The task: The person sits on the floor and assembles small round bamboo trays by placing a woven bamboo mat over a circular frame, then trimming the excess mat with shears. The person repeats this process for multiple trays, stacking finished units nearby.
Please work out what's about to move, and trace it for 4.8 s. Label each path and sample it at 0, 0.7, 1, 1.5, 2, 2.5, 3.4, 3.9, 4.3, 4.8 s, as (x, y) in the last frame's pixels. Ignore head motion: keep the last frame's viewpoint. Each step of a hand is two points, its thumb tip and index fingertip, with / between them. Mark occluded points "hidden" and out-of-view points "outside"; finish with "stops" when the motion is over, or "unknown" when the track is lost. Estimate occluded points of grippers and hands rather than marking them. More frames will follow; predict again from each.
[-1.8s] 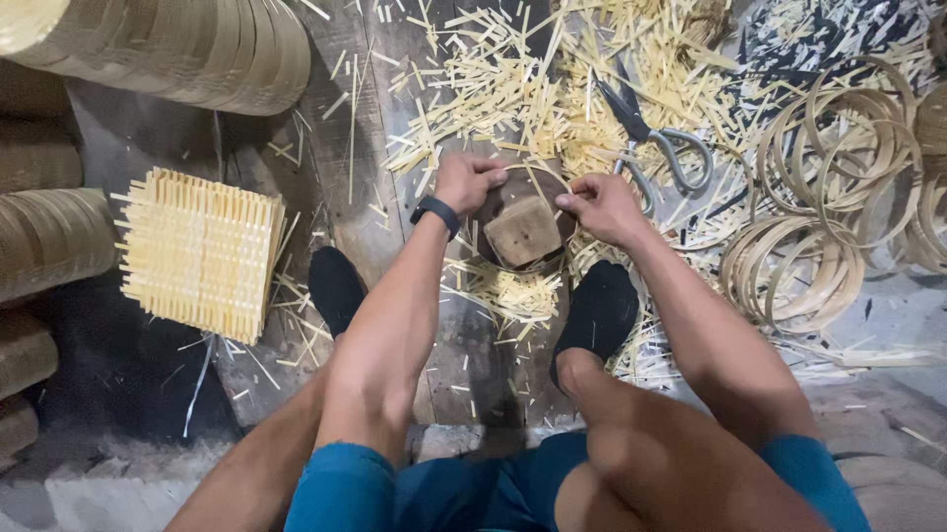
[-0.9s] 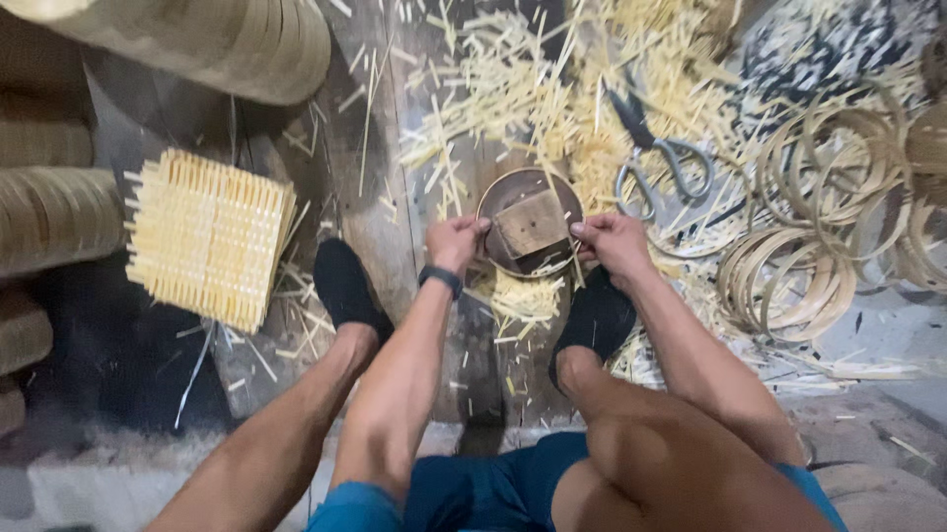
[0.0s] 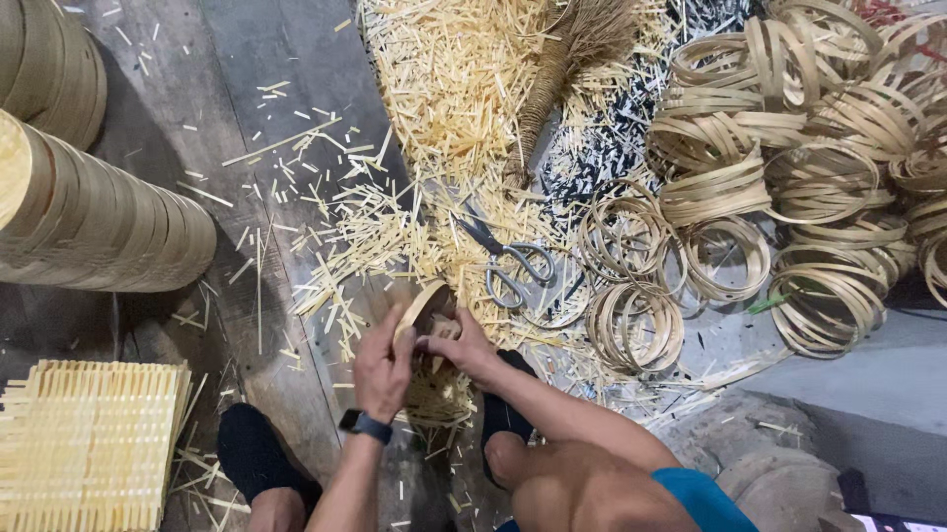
round wooden mold with block handle: (438, 322) (470, 338) (461, 344) (453, 356) (411, 368) (392, 353) (354, 365) stops
round woven bamboo tray: (420, 318) (362, 358) (352, 358) (62, 256) outside outside hidden hidden hidden hidden
left hand: (408, 331)/(395, 307) (337, 343)/(317, 338) (408, 375)/(392, 355) (112, 324)/(117, 301) outside (88, 328)/(48, 297) outside outside outside (167, 486)/(91, 481)
right hand: (418, 341)/(440, 312) (491, 334)/(483, 326) (484, 341)/(470, 333) (459, 357)/(467, 326) (414, 392)/(422, 321) (399, 358)/(404, 314) (439, 347)/(442, 366) (446, 350)/(446, 365) stops

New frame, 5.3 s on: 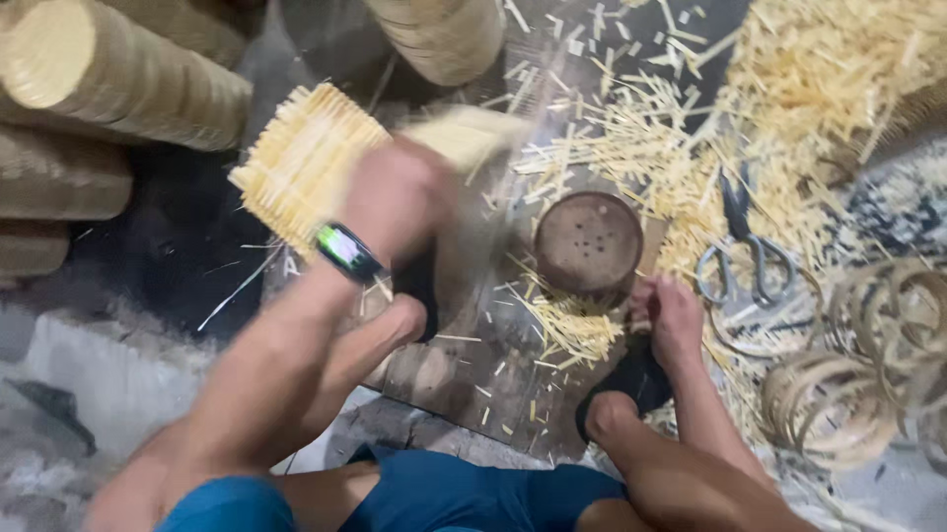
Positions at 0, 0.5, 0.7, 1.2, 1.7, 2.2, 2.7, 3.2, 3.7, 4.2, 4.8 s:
woven bamboo mat: (456, 143) (621, 251) stops
thin bamboo ring: (764, 304) (764, 304) (764, 304) (782, 354) (807, 378) (738, 404) (688, 354) (650, 276) (634, 240) (612, 252) (610, 256)
left hand: (433, 193)/(431, 191) (548, 255)/(533, 235) (546, 246)/(541, 233) (524, 225)/(500, 197) (703, 265)/(717, 264) (693, 252)/(720, 291) (663, 211)/(659, 265) (611, 185)/(592, 216) (574, 194)/(579, 195) (558, 229)/(553, 221) (555, 235)/(549, 225)
right hand: (668, 279)/(643, 285) (647, 283)/(653, 280) (645, 285)/(653, 279) (744, 382)/(750, 380) outside/(928, 393) (711, 322)/(719, 297) (660, 271)/(688, 259) (751, 231)/(738, 274) (690, 254)/(697, 254) (662, 262)/(671, 260) (662, 261)/(670, 259)

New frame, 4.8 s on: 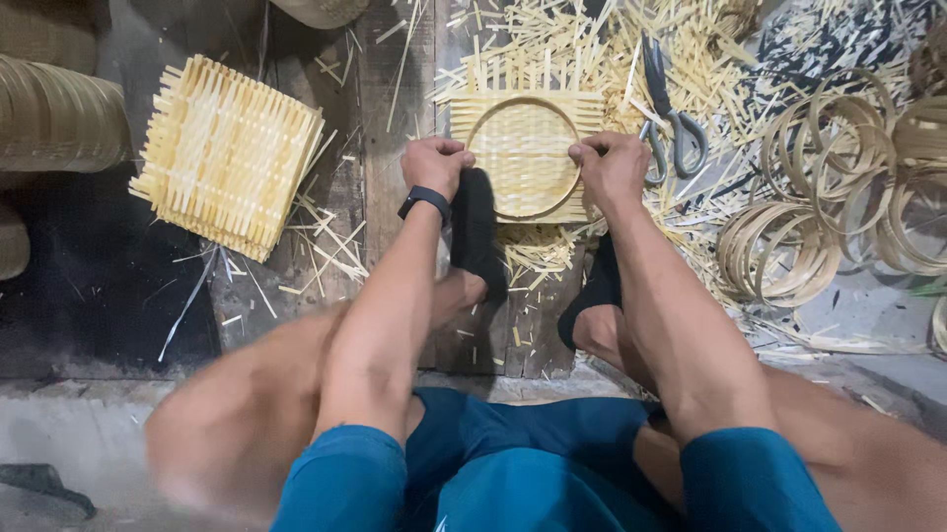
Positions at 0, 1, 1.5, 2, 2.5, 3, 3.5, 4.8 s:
round wooden mold with block handle: hidden hidden hidden hidden hidden (504, 140) (503, 132) (547, 115)
woven bamboo mat: (525, 154) (536, 143) (527, 122) (521, 126) (524, 155) (522, 131) (521, 104) (567, 84)
large metal shears: (664, 117) (664, 117) (664, 117) (664, 117) (664, 117) (660, 120) (702, 185) (663, 145)
left hand: (467, 158)/(458, 149) (522, 98)/(520, 94) (518, 89)/(523, 88) (513, 88)/(510, 95) (520, 115)/(516, 94) (486, 186)/(486, 160) (523, 172)/(486, 105) (552, 173)/(545, 112)
right hand: (576, 148)/(583, 143) (514, 211)/(514, 232) (539, 106)/(545, 95) (545, 73)/(546, 80) (775, 60)/(787, 62) (651, 181)/(672, 167) (706, 224)/(712, 214) (635, 176)/(662, 183)

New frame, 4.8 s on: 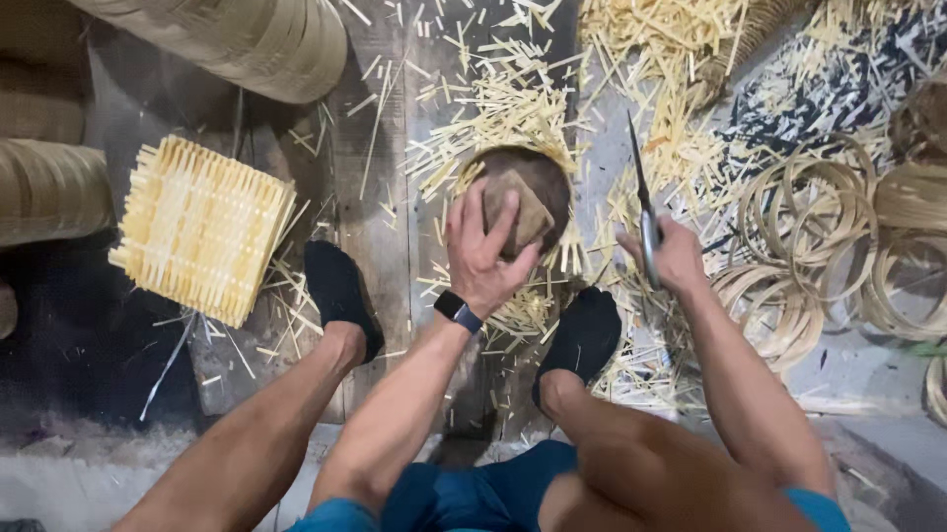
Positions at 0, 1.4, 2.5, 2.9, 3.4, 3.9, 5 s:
round wooden mold with block handle: (516, 201) (530, 235) (522, 230) (523, 229) (523, 233) (525, 233) (528, 248)
woven bamboo mat: (515, 198) (530, 233) (522, 230) (524, 229) (524, 233) (526, 233) (519, 242)
large metal shears: (645, 211) (603, 216) (604, 214) (604, 212) (591, 216) (597, 212) (672, 205)
left hand: (527, 250)/(513, 199) (519, 277)/(547, 225) (543, 261)/(494, 196) (526, 272)/(515, 197) (539, 265)/(541, 207) (520, 269)/(527, 199) (494, 203)/(479, 195)
right hand: (621, 239)/(651, 243) (619, 232)/(646, 223) (608, 236)/(643, 215) (608, 233)/(644, 214) (604, 237)/(638, 216) (606, 237)/(642, 224) (650, 246)/(696, 229)

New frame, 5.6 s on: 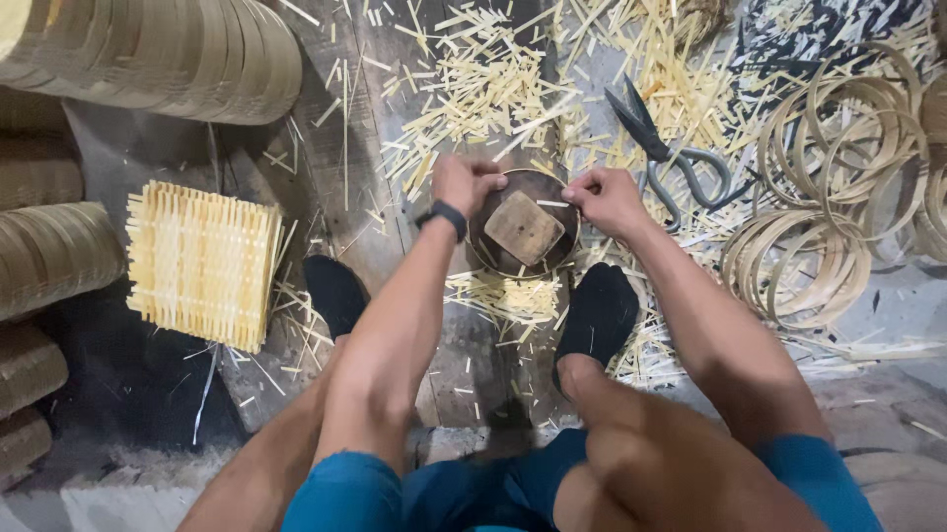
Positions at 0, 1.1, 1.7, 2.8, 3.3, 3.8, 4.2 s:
round wooden mold with block handle: (524, 223) (524, 212) (614, 202) (622, 178) (622, 178) (622, 178) hidden
woven bamboo mat: (524, 223) (527, 210) (487, 231) outside outside outside outside
tall stack of bamboo trays: (155, 53) (155, 53) (155, 53) (155, 53) (155, 53) (155, 53) outside
left hand: (499, 182)/(487, 168) (494, 238)/(494, 249) (440, 199)/(439, 194) unknown
right hand: (569, 192)/(575, 195) (569, 231)/(580, 224) (627, 202)/(665, 173) outside outside outside outside

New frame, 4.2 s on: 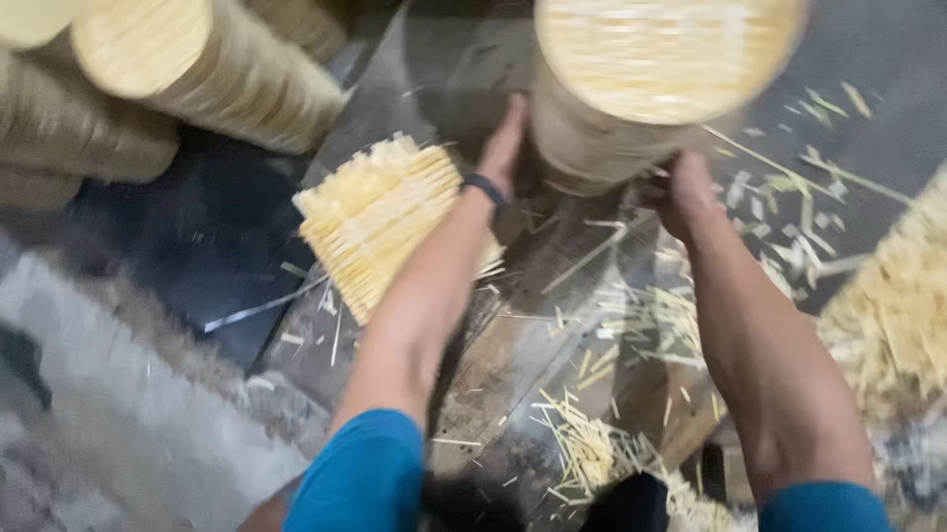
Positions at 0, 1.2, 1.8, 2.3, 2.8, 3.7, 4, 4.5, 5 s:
round wooden mold with block handle: hidden hidden hidden hidden hidden (788, 445) (850, 529) hidden hidden
woven bamboo mat: (666, 33) (140, 213) (80, 163) (49, 182) hidden hidden hidden hidden hidden
tall stack of bamboo trays: (629, 103) (188, 226) (165, 203) (156, 190) stops
left hand: (515, 91)/(527, 106) (117, 288)/(143, 266) (67, 243)/(104, 235) (49, 277)/(75, 265) (270, 264)/(261, 251) (628, 445)/(622, 431) outside outside (413, 359)/(411, 353)
right hand: (677, 134)/(649, 150) (213, 222)/(220, 234) (185, 177)/(182, 192) (177, 200)/(187, 215) (584, 191)/(599, 165) (753, 431)/(820, 425) (835, 531)/(891, 530) outside outside

